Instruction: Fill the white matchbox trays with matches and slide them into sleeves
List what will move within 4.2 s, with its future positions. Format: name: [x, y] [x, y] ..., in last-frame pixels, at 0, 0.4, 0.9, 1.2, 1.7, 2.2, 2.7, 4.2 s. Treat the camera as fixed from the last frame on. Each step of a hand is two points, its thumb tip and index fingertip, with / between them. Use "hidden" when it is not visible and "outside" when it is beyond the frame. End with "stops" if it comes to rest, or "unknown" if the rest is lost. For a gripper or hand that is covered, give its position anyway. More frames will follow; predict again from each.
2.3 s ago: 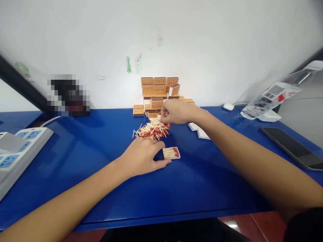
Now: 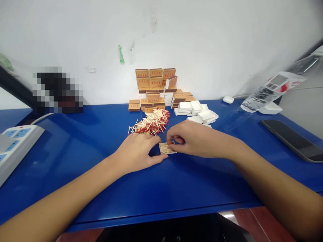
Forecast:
right hand: [173, 147]/[176, 149] [170, 145]/[175, 147] [172, 143]/[175, 145] [170, 145]/[173, 146] [172, 148]/[176, 150] [173, 150]/[178, 153] [172, 149]/[179, 151] [160, 110]/[162, 110]

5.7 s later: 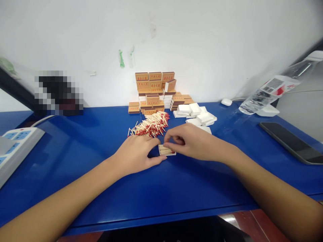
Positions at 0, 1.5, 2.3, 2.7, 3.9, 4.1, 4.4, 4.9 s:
red-tipped match: hidden [165, 122] [166, 150] [166, 151] hidden hidden hidden hidden
right hand: [168, 143]/[172, 146] [169, 123]/[170, 125] [177, 153]/[180, 155] [174, 152]/[177, 156] [168, 153]/[175, 155] [168, 155]/[171, 156] [170, 154]/[173, 157] [170, 140]/[172, 142]

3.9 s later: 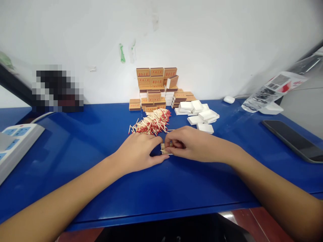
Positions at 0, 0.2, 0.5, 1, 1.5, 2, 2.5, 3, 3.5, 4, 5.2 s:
white matchbox tray: [166, 149] [164, 149] [165, 149] [171, 152] [166, 148] [167, 148] stops
red-tipped match: hidden hidden hidden [166, 139] [165, 147] hidden hidden hidden hidden hidden hidden
red-tipped match: hidden hidden hidden hidden hidden hidden [169, 131] [169, 133] [166, 147] hidden hidden
right hand: [170, 150]/[176, 152] [169, 152]/[172, 153] [171, 151]/[175, 154] [172, 138]/[174, 140] [170, 147]/[176, 149] [171, 150]/[172, 151] [173, 135]/[173, 138] [174, 133]/[176, 135] [174, 149]/[177, 150] [170, 146]/[175, 149] [170, 143]/[177, 142]

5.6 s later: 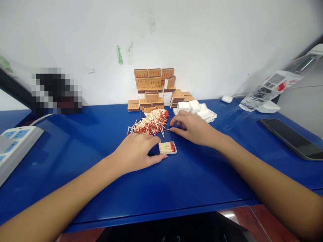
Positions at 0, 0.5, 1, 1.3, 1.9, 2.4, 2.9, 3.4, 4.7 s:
red-tipped match: [168, 130] [167, 137] [166, 146] hidden hidden hidden hidden hidden hidden
left hand: [165, 155]/[157, 146] [170, 164]/[158, 157] [168, 160]/[152, 155] [169, 160]/[155, 153] [170, 160]/[153, 151] [168, 157]/[158, 148] [164, 156]/[157, 149] [166, 153]/[164, 143] [165, 138]/[157, 117]
right hand: [172, 128]/[173, 127] [172, 138]/[177, 140] [168, 149]/[176, 152] [169, 147]/[177, 153] [169, 148]/[169, 152] [166, 145]/[166, 148] [168, 145]/[169, 148] [196, 123]/[194, 117] [184, 92]/[190, 103]

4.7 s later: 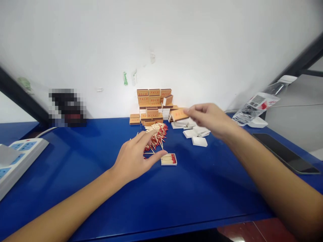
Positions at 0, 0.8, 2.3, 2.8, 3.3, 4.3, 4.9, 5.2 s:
white matchbox tray: [169, 159] [168, 158] [172, 135] hidden hidden hidden hidden hidden
orange matchbox sleeve: [179, 114] [156, 136] [160, 136] [163, 140] [131, 117] [124, 117] stops
left hand: [165, 152]/[158, 131] [157, 144]/[153, 133] [158, 141]/[157, 132] [163, 143]/[160, 131] [135, 124]/[133, 116] [125, 120]/[120, 115] [127, 121]/[122, 116] [133, 129]/[130, 129]
right hand: [181, 111]/[186, 120] [176, 163]/[174, 154] [176, 141]/[173, 132] [167, 151]/[162, 129] [172, 147]/[165, 126] [174, 145]/[168, 143] [177, 139]/[173, 142] [183, 132]/[180, 134]

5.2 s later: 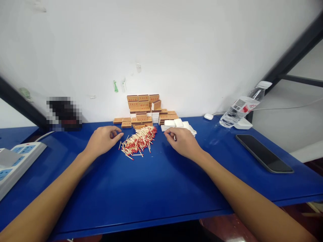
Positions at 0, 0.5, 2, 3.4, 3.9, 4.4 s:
white matchbox tray: [170, 123] [170, 123] [145, 166] [151, 164] [153, 163] [151, 161]
red-tipped match: hidden hidden [148, 145] [154, 155] [153, 162] hidden
left hand: [123, 133]/[121, 133] [124, 135]/[123, 134] [144, 175]/[138, 163] [156, 180]/[143, 171] [154, 174]/[144, 167] [148, 165]/[147, 158]
right hand: [168, 135]/[166, 138] [176, 127]/[173, 125] [150, 148]/[152, 150] [156, 160]/[159, 164] [153, 157]/[161, 162] [153, 160]/[154, 164]

